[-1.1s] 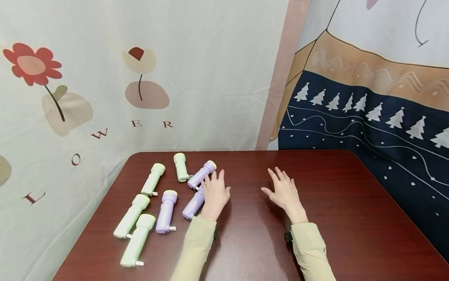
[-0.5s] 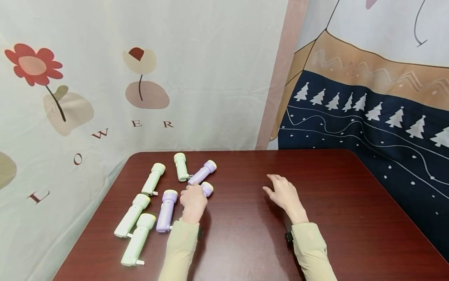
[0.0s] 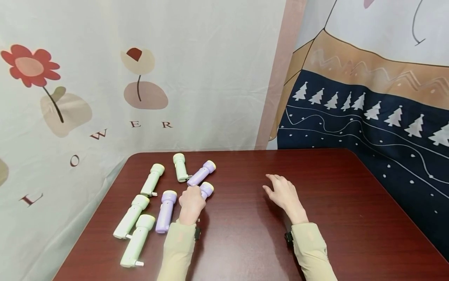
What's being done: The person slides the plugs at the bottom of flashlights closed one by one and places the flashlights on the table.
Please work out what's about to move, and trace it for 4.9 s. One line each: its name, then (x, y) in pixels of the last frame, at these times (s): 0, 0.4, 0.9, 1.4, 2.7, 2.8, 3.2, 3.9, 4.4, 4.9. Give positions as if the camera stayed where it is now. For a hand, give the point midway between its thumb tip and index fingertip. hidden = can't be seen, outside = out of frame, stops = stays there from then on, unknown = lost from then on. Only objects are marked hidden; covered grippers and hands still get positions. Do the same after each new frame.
purple flashlight: (197, 201) (205, 198) (217, 188) (223, 181) (230, 180) stops
left hand: (194, 199) (200, 199) (211, 189) (217, 182) (225, 179) stops
right hand: (259, 181) (258, 182) (251, 184) (241, 187) (234, 193) (234, 192) (234, 191) stops

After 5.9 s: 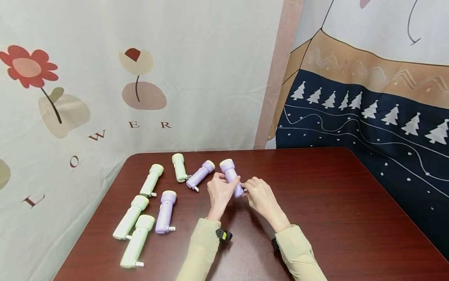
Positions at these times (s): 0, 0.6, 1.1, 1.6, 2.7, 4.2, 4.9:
purple flashlight: (232, 178) (232, 177) (232, 177) (232, 178) (232, 177) (253, 183) (291, 193)
left hand: (227, 178) (227, 177) (228, 178) (228, 178) (227, 178) (247, 183) (284, 187)
right hand: (236, 189) (236, 190) (236, 189) (237, 189) (237, 190) (266, 189) (305, 188)

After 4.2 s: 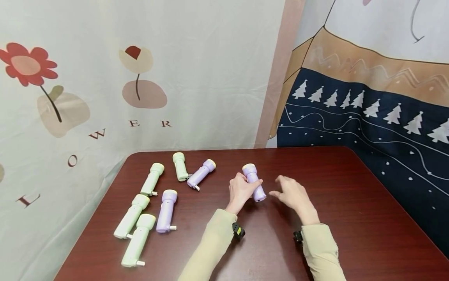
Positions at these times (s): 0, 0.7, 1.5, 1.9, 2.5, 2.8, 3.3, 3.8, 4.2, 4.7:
purple flashlight: (254, 183) (292, 192) stops
left hand: (249, 182) (285, 187) (284, 187) (274, 185) (235, 173) (218, 167) (200, 169) (197, 173) stops
right hand: (267, 188) (307, 187) (302, 186) (290, 186) (283, 188) stops

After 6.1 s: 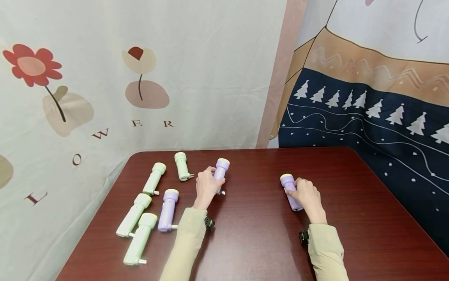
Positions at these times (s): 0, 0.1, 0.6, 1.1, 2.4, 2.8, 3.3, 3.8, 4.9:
purple flashlight: (219, 176) (220, 176) (224, 176) (231, 177) (239, 177) stops
left hand: (214, 175) (215, 175) (219, 175) (226, 177) (234, 175) (234, 175) (234, 176) stops
right hand: (286, 189) (286, 189) (285, 190) (278, 182) (241, 192) (240, 192) (240, 191) (241, 193) (243, 194)

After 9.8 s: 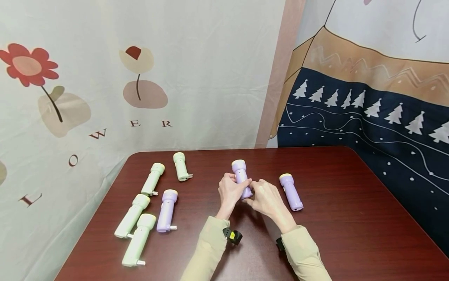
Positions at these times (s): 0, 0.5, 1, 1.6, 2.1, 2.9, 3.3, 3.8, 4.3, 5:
purple flashlight: (242, 179) (245, 179) (252, 188) (270, 195) (277, 194) stops
left hand: (238, 179) (240, 180) (248, 188) (265, 192) (273, 190) (272, 191) (267, 192) (226, 180) (170, 190) (163, 211)
right hand: (242, 197) (248, 190) (284, 188) (287, 191) stops

